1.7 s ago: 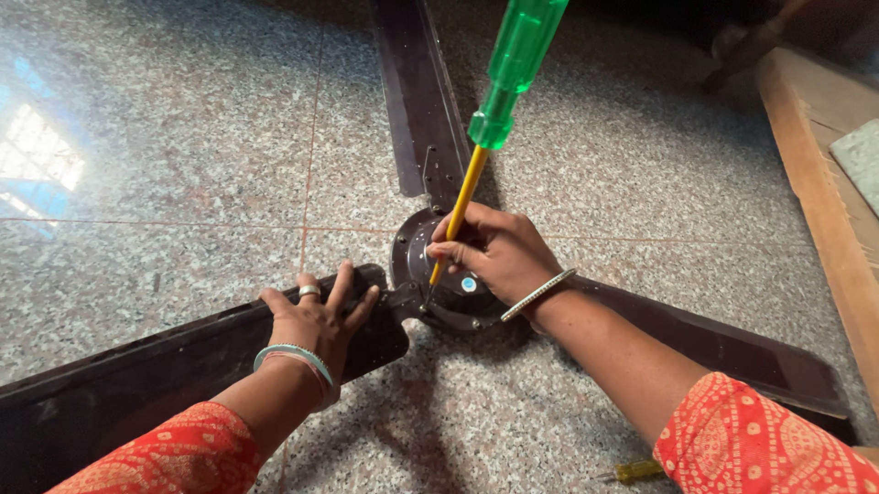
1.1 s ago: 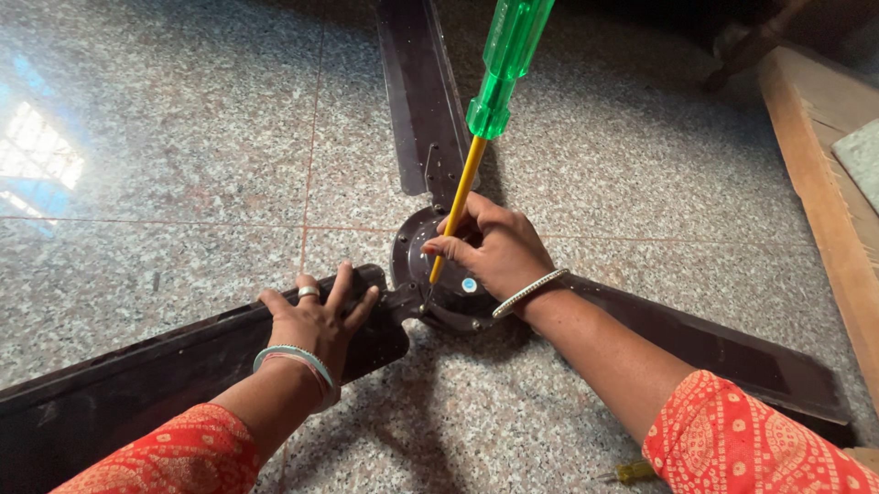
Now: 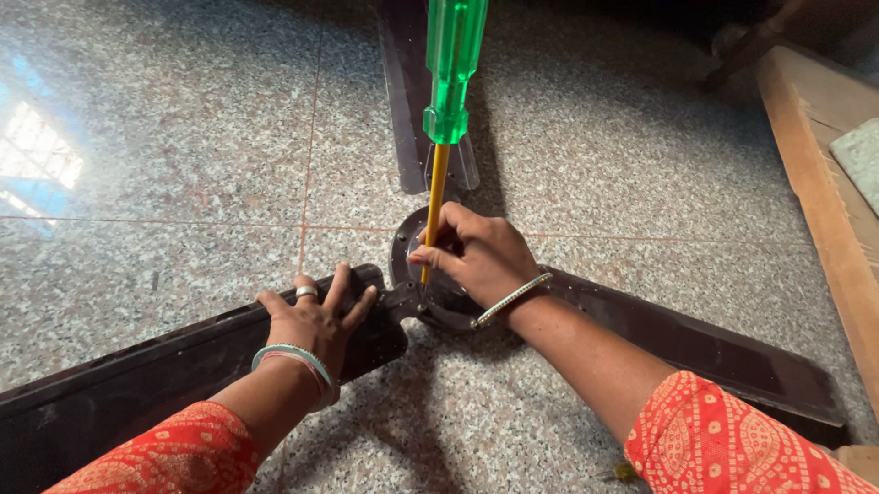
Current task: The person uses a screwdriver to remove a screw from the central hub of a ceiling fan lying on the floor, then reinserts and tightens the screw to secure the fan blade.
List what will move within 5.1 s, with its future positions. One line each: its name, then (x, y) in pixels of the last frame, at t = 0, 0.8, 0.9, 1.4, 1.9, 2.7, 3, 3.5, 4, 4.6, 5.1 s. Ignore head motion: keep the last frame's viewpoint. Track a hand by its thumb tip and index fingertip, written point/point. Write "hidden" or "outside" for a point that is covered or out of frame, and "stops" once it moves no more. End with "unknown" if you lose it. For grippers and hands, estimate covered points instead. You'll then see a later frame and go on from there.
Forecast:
green-handled screwdriver with yellow shaft: (442, 151) (449, 157) (444, 156) (465, 149) (479, 149) (475, 154) (454, 159) (471, 159) (453, 161) (472, 157) (451, 159)
right hand: (412, 260)/(434, 245) (418, 267)/(413, 260) (417, 271)/(417, 259) (422, 261)/(428, 251) (431, 257)/(423, 239) (427, 256)/(432, 248) (415, 261)/(425, 246) (432, 264)/(418, 250) (419, 267)/(419, 254) (426, 257)/(426, 252) (421, 259)/(413, 250)

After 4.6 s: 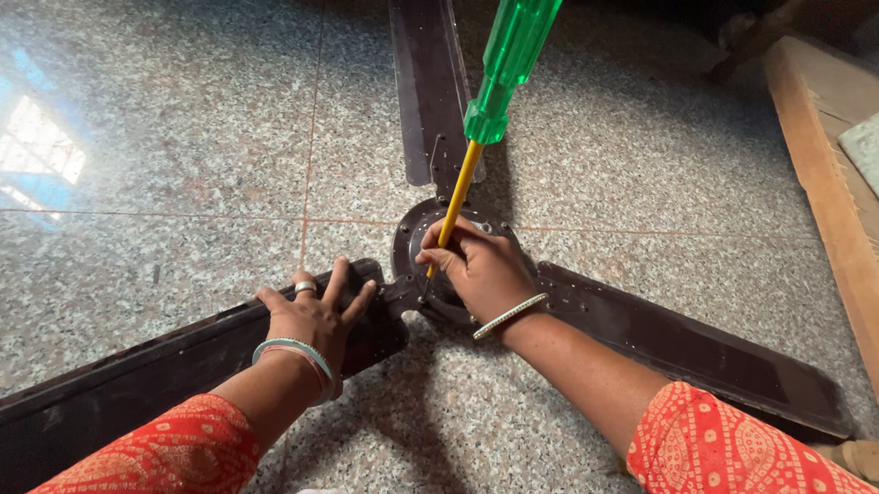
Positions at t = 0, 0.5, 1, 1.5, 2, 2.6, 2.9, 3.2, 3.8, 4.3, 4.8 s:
green-handled screwdriver with yellow shaft: (475, 148) (454, 150) (456, 155) (490, 139) (491, 155) (478, 156) (469, 145) (429, 94) (395, 235) (423, 233) (426, 226)
dark brown fan blade: (170, 377) (172, 374) (175, 373) (172, 379) (172, 377) (171, 379) (176, 377) (181, 370) (184, 362) (186, 368) (190, 367)
left hand: (330, 385)/(373, 282) (330, 392)/(375, 281) (330, 389)/(374, 282) (334, 400)/(372, 282) (336, 403)/(370, 284) (366, 388)/(378, 278) (376, 372)/(405, 290) (372, 369)/(405, 291) (359, 380)/(399, 287) (372, 370)/(393, 283) (366, 372)/(392, 281)
right hand: (427, 249)/(428, 244) (422, 252)/(414, 242) (421, 249)/(420, 243) (432, 233)/(432, 233) (430, 247)/(432, 242) (429, 247)/(426, 244) (424, 237)/(422, 234) (445, 193)/(444, 200) (461, 249)/(462, 237) (458, 244)/(455, 235) (454, 239)/(459, 237)

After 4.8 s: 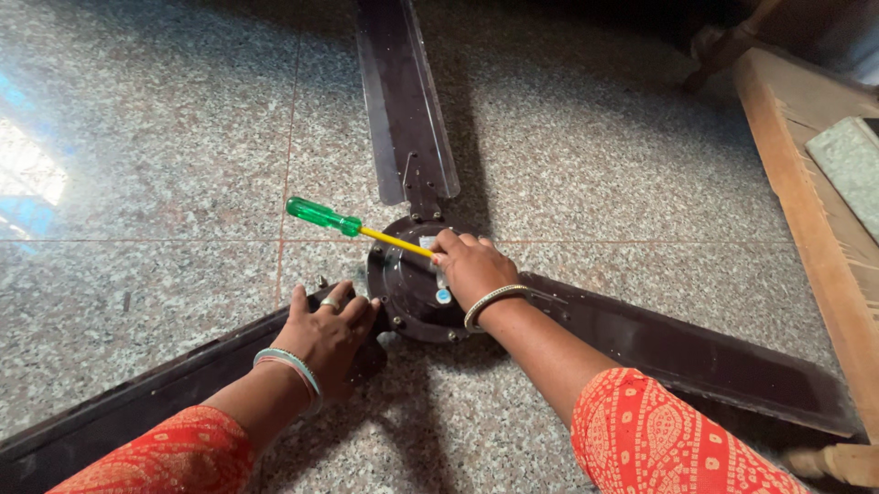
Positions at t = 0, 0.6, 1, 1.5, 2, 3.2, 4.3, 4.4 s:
dark brown fan blade: (165, 398) (261, 441) (269, 439) (292, 438) (319, 453) (275, 442) (284, 443) (285, 442)
left hand: (348, 394)/(373, 300) (369, 366)/(359, 307) (360, 329)/(356, 312) (372, 342)/(365, 291) (381, 413)/(360, 294) (352, 413)/(362, 294) (351, 412)/(363, 292) (368, 388)/(359, 292)
right hand: (433, 256)/(439, 253) (431, 257)/(436, 252) (431, 256)/(437, 251) (431, 257)/(438, 251) (431, 257)/(438, 252) (433, 272)/(439, 252) stops

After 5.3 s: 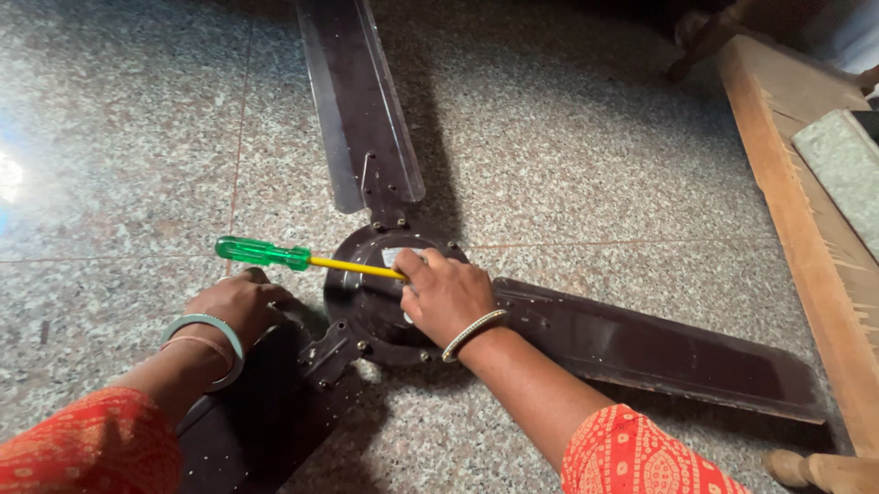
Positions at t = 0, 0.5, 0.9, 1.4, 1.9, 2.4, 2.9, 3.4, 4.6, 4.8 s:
green-handled screwdriver with yellow shaft: (365, 269) (361, 267) (360, 268) (360, 266) (374, 280) (379, 283) (392, 290) stops
dark brown ceiling fan: (397, 292) (393, 292) (393, 294) (393, 294) (396, 299) (395, 304) (399, 316) stops
small metal screw: hidden hidden hidden hidden hidden hidden (347, 305) (344, 309) (394, 327) (396, 331)
left hand: (278, 317)/(288, 299) (291, 307)/(280, 301) (285, 298)/(276, 300) (293, 316)/(294, 306) (287, 324)/(293, 314) (318, 314)/(316, 301) (338, 308)/(339, 295) (335, 288)/(335, 274) (369, 316)/(389, 295) (381, 321)/(404, 313)
right hand: (406, 291)/(405, 264) (400, 287)/(397, 260) (391, 288)/(396, 264) (388, 282)/(389, 248) (398, 288)/(400, 256) (400, 293)/(396, 260) (362, 307)/(360, 279) (357, 330)/(354, 290) (397, 339)/(400, 316) (409, 341)/(405, 327)

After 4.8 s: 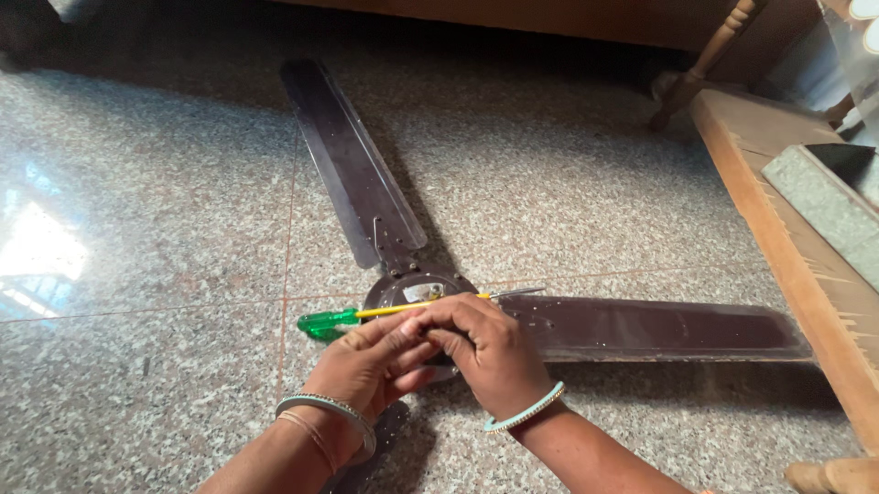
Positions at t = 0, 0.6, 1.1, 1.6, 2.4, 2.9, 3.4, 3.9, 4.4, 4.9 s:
small metal screw: (419, 326) (425, 336) (424, 332) (441, 322) (424, 337) stops
left hand: (407, 323)/(425, 318) (407, 340)/(426, 342) (402, 339)/(424, 340) (394, 332)/(413, 326) (407, 342)/(425, 333) (412, 346)/(425, 333) (412, 348)/(419, 341) (415, 349)/(420, 340) (416, 351)/(422, 339) (413, 346)/(424, 347)
right hand: (428, 332)/(425, 322) (432, 337)/(427, 326) (437, 334)/(425, 320) (454, 323)/(437, 316) (435, 345)/(427, 331) (437, 350)/(435, 335) (438, 352)/(435, 338) (440, 347)/(434, 335) (438, 353)/(433, 336) (437, 355)/(432, 335)

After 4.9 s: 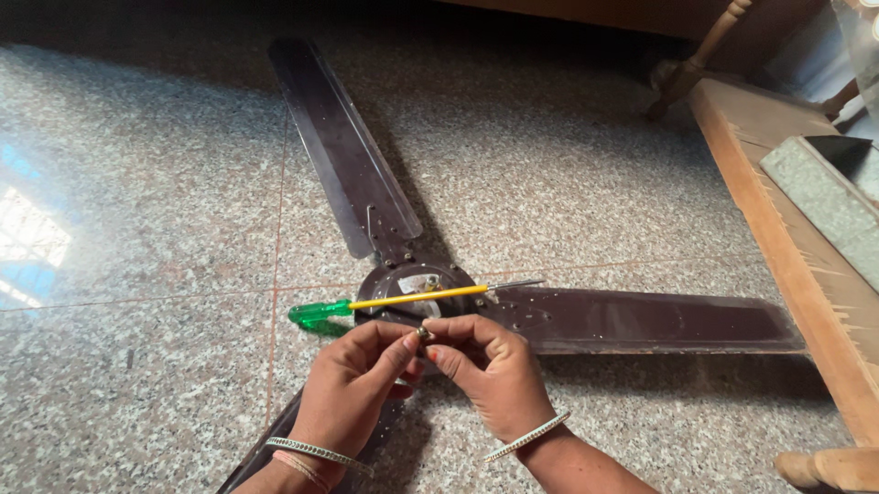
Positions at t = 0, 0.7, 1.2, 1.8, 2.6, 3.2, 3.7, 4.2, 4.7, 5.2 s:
dark brown fan blade: (346, 475) (346, 475) (346, 475) (317, 430) (317, 441) (310, 444) stops
small metal screw: (423, 333) (445, 319) (449, 316) (418, 328) (374, 343) (370, 348) stops
left hand: (409, 342)/(421, 342) (396, 333)/(405, 335) (356, 358)/(361, 334) (355, 387)/(357, 327) (345, 396)/(353, 345) (343, 397)/(354, 349) (344, 398)/(358, 350) stops
right hand: (435, 350)/(428, 330) (452, 323)/(445, 319) (457, 314)/(451, 312) (423, 335)/(425, 324) (376, 350)/(378, 337) (377, 353)/(377, 342) (381, 352)/(379, 343) (378, 343)/(379, 344) (375, 349)/(380, 343) (375, 351)/(380, 342)

